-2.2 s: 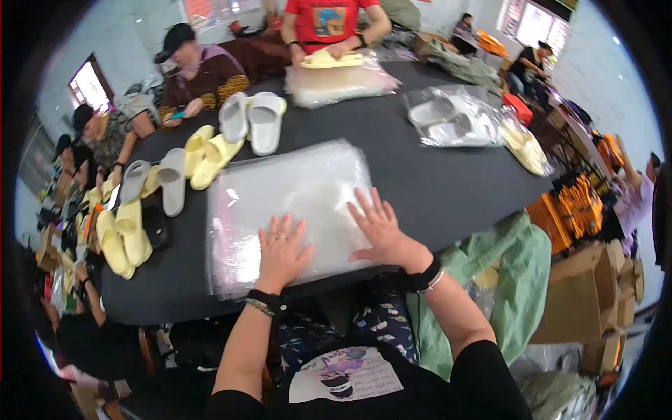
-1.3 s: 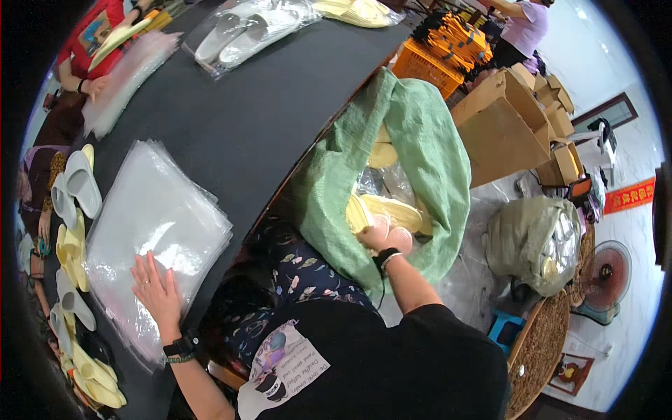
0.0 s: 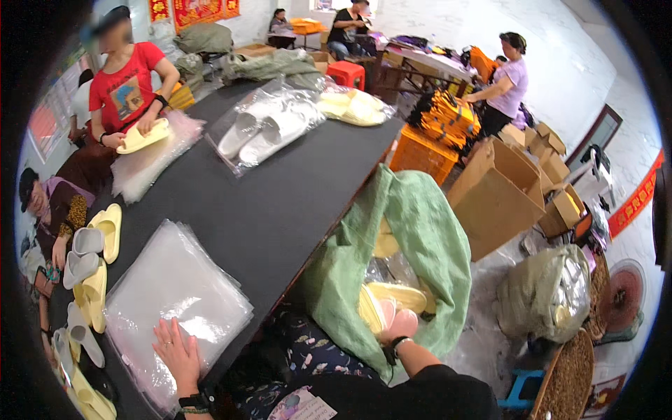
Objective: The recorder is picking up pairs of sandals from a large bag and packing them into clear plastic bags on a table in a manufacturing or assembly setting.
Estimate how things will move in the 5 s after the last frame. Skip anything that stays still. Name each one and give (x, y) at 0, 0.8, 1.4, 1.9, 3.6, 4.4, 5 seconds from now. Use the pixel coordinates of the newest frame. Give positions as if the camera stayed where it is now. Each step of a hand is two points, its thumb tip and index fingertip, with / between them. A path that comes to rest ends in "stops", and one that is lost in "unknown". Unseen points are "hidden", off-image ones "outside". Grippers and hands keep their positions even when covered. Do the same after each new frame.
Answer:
left hand: (188, 343)/(169, 323) (200, 336)/(179, 318) (203, 331)/(182, 314) (202, 332)/(180, 314) (207, 334)/(200, 319) (205, 338)/(200, 320) (211, 326)/(198, 311)
right hand: (379, 325)/(389, 326) (372, 311)/(383, 323) (390, 309)/(405, 315) (401, 298)/(417, 285) (233, 301)/(216, 304) (203, 340)/(168, 313) (187, 339)/(157, 330)

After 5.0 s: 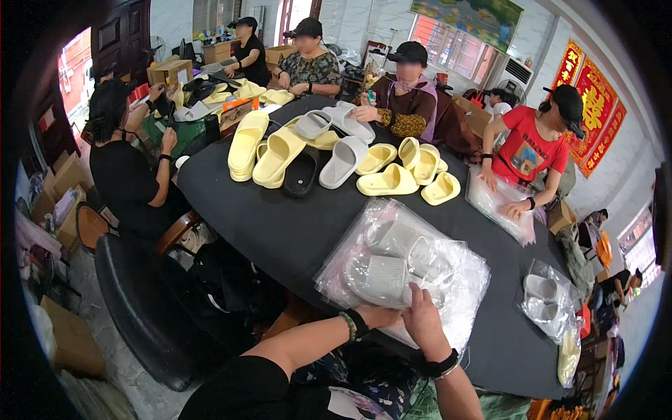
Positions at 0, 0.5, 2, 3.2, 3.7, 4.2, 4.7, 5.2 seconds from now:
pair of light gray sandals: (399, 265) (409, 281) (410, 288) (410, 283) (417, 281) (418, 285) (421, 285) (413, 283)
clear plastic bag: (401, 262) (411, 277) (412, 291) (407, 282) (414, 277) (412, 282) (414, 281) (409, 278)
right hand: (408, 308)/(414, 279) (472, 261)/(473, 259) (467, 319)/(463, 321) (462, 313)/(463, 304) (463, 312)/(464, 305) (462, 324)/(468, 308) (447, 346)/(468, 294) (440, 344)/(467, 297)

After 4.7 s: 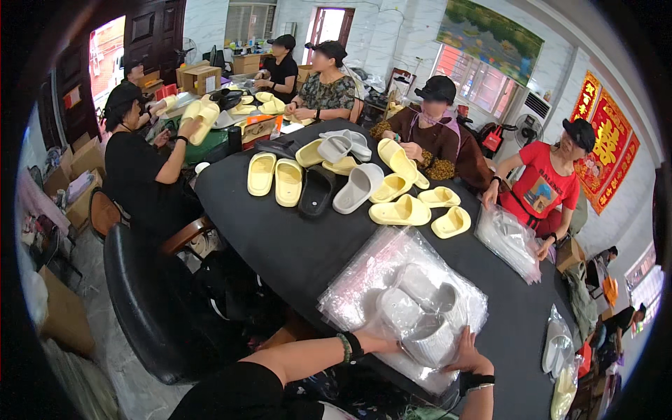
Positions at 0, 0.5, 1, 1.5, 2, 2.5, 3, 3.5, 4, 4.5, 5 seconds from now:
pair of light gray sandals: (422, 315) (415, 313) (422, 309) (418, 312) (418, 312) (418, 312) (418, 312) (418, 312) (418, 312) (391, 282) (346, 188)
left hand: (407, 339)/(416, 327) (404, 348)/(404, 335) (388, 336)/(393, 322) (372, 293)/(371, 287) (361, 297)/(361, 298) (358, 289)/(357, 294) (370, 249)/(375, 255) (397, 301)/(424, 292) (411, 310)/(419, 302) (380, 278)/(389, 276) (334, 184)/(346, 178)

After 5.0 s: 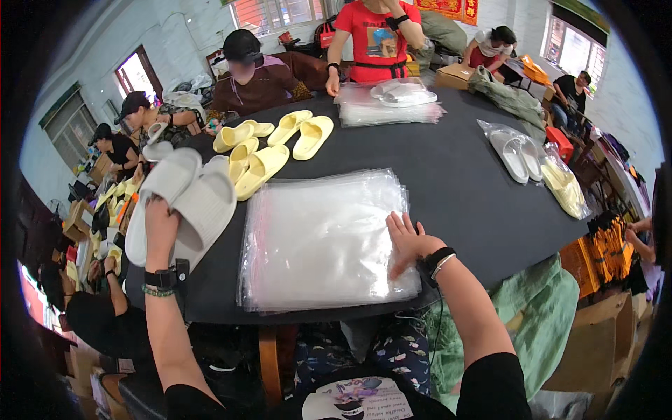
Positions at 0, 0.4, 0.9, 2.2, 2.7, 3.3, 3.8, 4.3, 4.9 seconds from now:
pair of light gray sandals: (184, 208) (343, 236) (319, 234) (305, 233) (303, 233) (216, 222) (165, 211) stops
left hand: (175, 214)/(179, 200) (339, 233)/(337, 221) (324, 227)/(312, 214) (306, 228)/(295, 225) (301, 230)/(292, 225) (199, 226)/(202, 210) (253, 212)/(243, 198) (327, 261)/(316, 235) (326, 261)/(317, 237)
right hand: (396, 281)/(392, 218) (399, 282)/(394, 223) (400, 278)/(398, 215) (385, 274)/(380, 209) (391, 291)/(380, 229) (394, 292)/(384, 228) (392, 292)/(383, 227) (394, 287)/(384, 224) (386, 290)/(391, 248)

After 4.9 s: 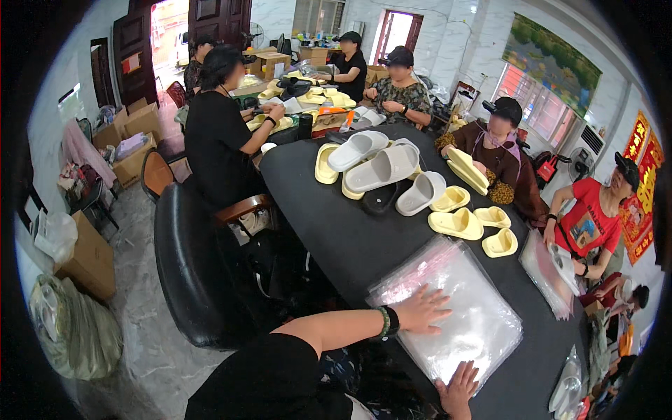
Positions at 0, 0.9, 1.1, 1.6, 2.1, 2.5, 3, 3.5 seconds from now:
left hand: (439, 330)/(449, 310) (433, 353)/(451, 339) (429, 343)/(448, 331) (431, 338)/(449, 327) unknown
right hand: (434, 383)/(466, 365) (444, 402)/(472, 393) outside outside outside outside outside outside

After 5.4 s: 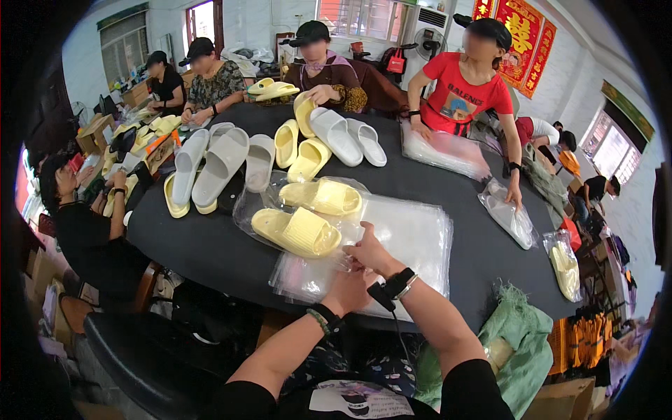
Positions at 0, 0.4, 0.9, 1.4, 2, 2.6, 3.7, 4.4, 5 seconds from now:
pair of yellow sandals: (309, 215) (359, 237) (380, 252) (378, 253) (376, 253) (380, 252) (380, 252) (383, 252) (359, 242)
clear plastic bag: (299, 213) (352, 236) (372, 249) stops
left hand: (373, 289)/(376, 270) (383, 289)/(379, 269) (379, 292)/(381, 270) (376, 291)/(379, 271) (374, 286)/(375, 266) (332, 224)/(329, 221) (301, 272)/(306, 270) (359, 257)/(381, 240) (350, 241)/(351, 236)
right hand: (347, 248)/(363, 223) (423, 258)/(424, 240) (433, 282)/(439, 266) (420, 240)/(435, 221) (406, 279)/(423, 248) (417, 266)/(427, 249) (417, 265)/(428, 248) unknown

